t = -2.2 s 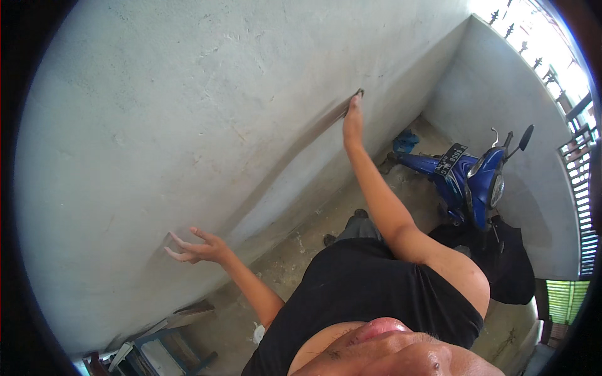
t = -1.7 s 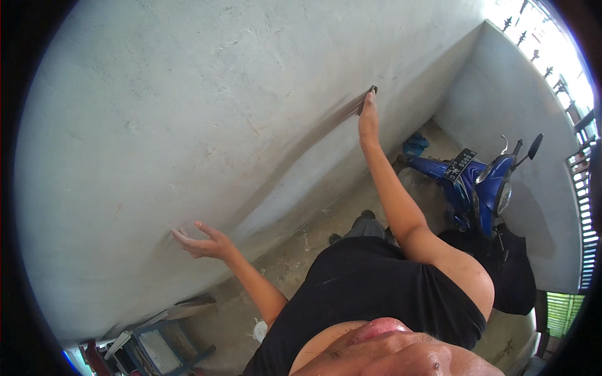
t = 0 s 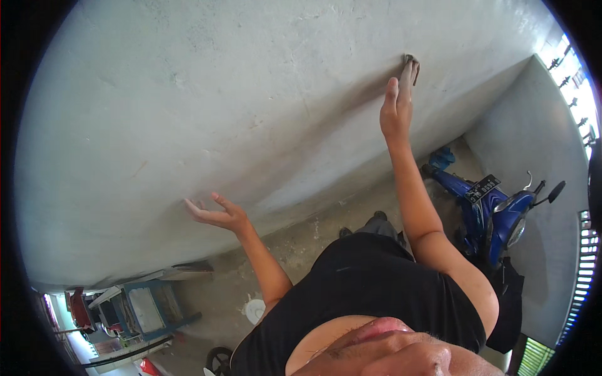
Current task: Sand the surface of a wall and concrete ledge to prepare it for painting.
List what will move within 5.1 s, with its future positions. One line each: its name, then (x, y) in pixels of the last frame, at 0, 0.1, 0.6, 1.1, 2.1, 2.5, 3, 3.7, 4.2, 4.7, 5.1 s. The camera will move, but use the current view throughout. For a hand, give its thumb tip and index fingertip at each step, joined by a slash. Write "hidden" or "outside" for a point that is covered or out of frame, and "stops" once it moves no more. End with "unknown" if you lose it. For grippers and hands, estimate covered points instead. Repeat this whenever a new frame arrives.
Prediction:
folded gray sandpaper: (411, 64) (400, 71) (383, 79) (396, 75) (398, 63) (388, 88) (428, 89) (390, 86) (408, 63) (404, 59) (405, 59)
left hand: (211, 196)/(188, 198) (210, 197)/(188, 197) (207, 198)/(187, 198) (216, 188)/(190, 194) (210, 186)/(181, 198) (203, 190)/(177, 199) (200, 194)/(178, 199) (306, 158)/(270, 141) (325, 136)/(300, 118) (319, 131)/(281, 126) (311, 117)/(267, 120)
right hand: (381, 88)/(403, 70) (375, 89)/(398, 70) (355, 106)/(379, 74) (381, 90)/(400, 68) (376, 81)/(401, 59) (376, 106)/(392, 83) (417, 91)/(429, 84) (368, 112)/(389, 88) (392, 86)/(413, 62) (388, 93)/(400, 63) (397, 95)/(407, 63)

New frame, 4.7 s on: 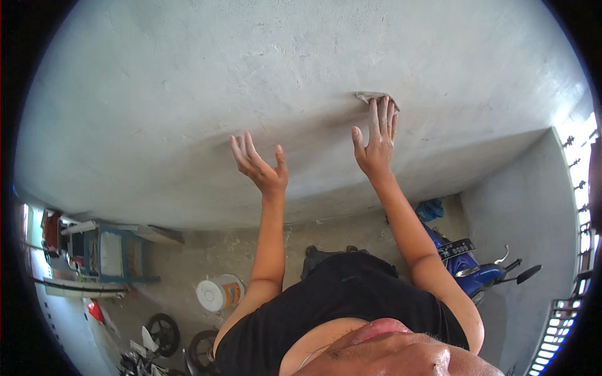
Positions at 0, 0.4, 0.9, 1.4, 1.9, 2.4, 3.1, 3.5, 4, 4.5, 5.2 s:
folded gray sandpaper: (378, 98) (381, 98) (403, 100) (403, 97) (402, 94) (401, 90) (396, 100) (394, 105) (398, 102) (401, 99) (404, 101)
left hand: (279, 145)/(248, 132) (276, 131)/(239, 124) (275, 129)/(237, 124) (276, 133)/(246, 123) (278, 132)/(247, 124) (285, 132)/(245, 129) (281, 130)/(243, 124) (295, 140)/(259, 133) (289, 141)/(257, 133) (290, 142)/(255, 133) (286, 139)/(251, 131)
right hand: (352, 127)/(374, 101) (363, 132)/(383, 103) (380, 122)/(403, 100) unknown

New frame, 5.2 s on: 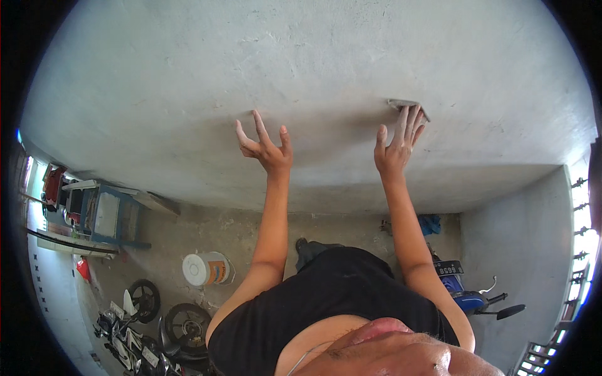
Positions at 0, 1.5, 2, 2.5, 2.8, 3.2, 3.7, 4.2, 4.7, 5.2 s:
folded gray sandpaper: (410, 106) (409, 92) (414, 86) (410, 91) (413, 88) (404, 103) (404, 103) (403, 92) (403, 93) (417, 72)
left hand: (284, 126)/(251, 114) (274, 122)/(242, 111) (276, 123)/(245, 112) (277, 125)/(246, 114) (276, 125)/(241, 116) (274, 123)/(240, 113) (279, 125)/(238, 116) (271, 123)/(242, 112) (273, 123)/(238, 115) (282, 125)/(247, 113)
right hand: (381, 125)/(407, 106) (373, 117)/(402, 96) (377, 112)/(404, 93) (376, 114)/(402, 94) (380, 113)/(402, 94) (378, 126)/(396, 106) (379, 125)/(397, 106) (374, 114)/(395, 92) (377, 114)/(398, 92) (383, 94)/(407, 73)

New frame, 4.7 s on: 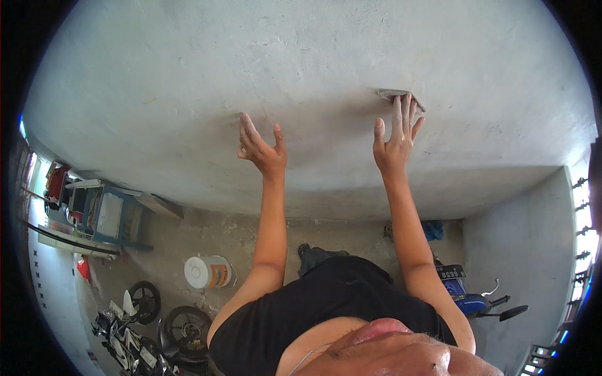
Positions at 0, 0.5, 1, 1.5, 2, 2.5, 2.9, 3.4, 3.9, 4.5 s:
folded gray sandpaper: (402, 96) (414, 75) (398, 101) (400, 112) (406, 124) (416, 142) (393, 122) (367, 113) (371, 121) (367, 104)
left hand: (278, 125)/(244, 116) (287, 127)/(254, 115) (290, 128)/(254, 115) (289, 129)/(254, 117) (289, 130)/(256, 115) (278, 135)/(254, 119) (241, 135)/(215, 125) (244, 138)/(216, 125) (247, 141)/(222, 124) (246, 140)/(221, 124)
right hand: (378, 116)/(398, 95) (383, 97)/(406, 76) (373, 124)/(392, 103) (377, 130)/(397, 111) (388, 135)/(408, 121) (408, 148)/(415, 144) (380, 134)/(401, 127) (341, 130)/(368, 113) (350, 131)/(377, 120) (345, 116)/(374, 104)

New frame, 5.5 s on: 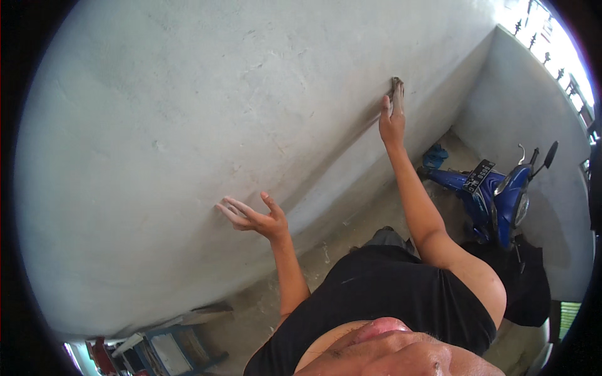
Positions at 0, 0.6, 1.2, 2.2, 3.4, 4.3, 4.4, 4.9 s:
folded gray sandpaper: (396, 86) (423, 86) (420, 83) (458, 56) (455, 38) (428, 94) (429, 96) (420, 111)
left hand: (264, 193)/(226, 198) (261, 194)/(224, 202) (264, 193)/(227, 208) (307, 177)/(272, 182) (306, 175)/(273, 178) (334, 177)/(298, 182) (342, 178)/(306, 181) (366, 177)/(337, 175)
right hand: (380, 100)/(393, 85) (414, 90)/(418, 89) (424, 86)/(427, 82) (459, 55)/(453, 59) (452, 40)/(450, 35) (439, 88)/(428, 93) (438, 91)/(429, 96) (431, 100)/(420, 107)

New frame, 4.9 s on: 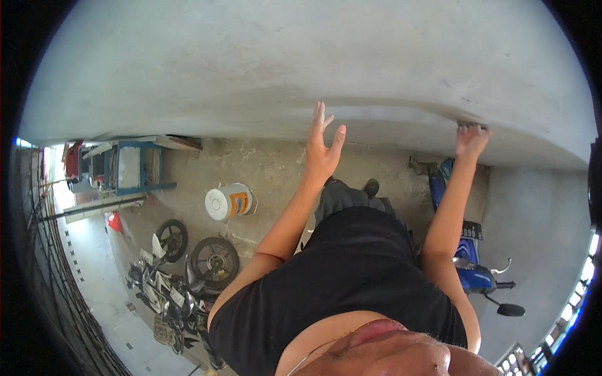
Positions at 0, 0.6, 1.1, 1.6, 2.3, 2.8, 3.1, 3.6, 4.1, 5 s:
folded gray sandpaper: (472, 126) (449, 124) (437, 124) (430, 119) (344, 139) (271, 129) (208, 132) (199, 108) (188, 111) (197, 116)
left hand: (343, 128)/(320, 104) (366, 134)/(345, 108) (366, 139)/(350, 118) (367, 141)/(360, 127) (332, 136)/(341, 136) (268, 134)/(267, 131) (209, 135)/(208, 135) (203, 110)/(203, 111) (189, 110)/(193, 109) (190, 115)/(197, 117)
right hand: (490, 130)/(476, 123) (470, 127)/(452, 119) (453, 126)/(439, 121) (436, 120)/(432, 117) (353, 135)/(349, 137) (317, 133)/(316, 136) (316, 146)/(317, 150) (328, 157)/(328, 160) (322, 134)/(323, 140) (316, 140)/(317, 140)

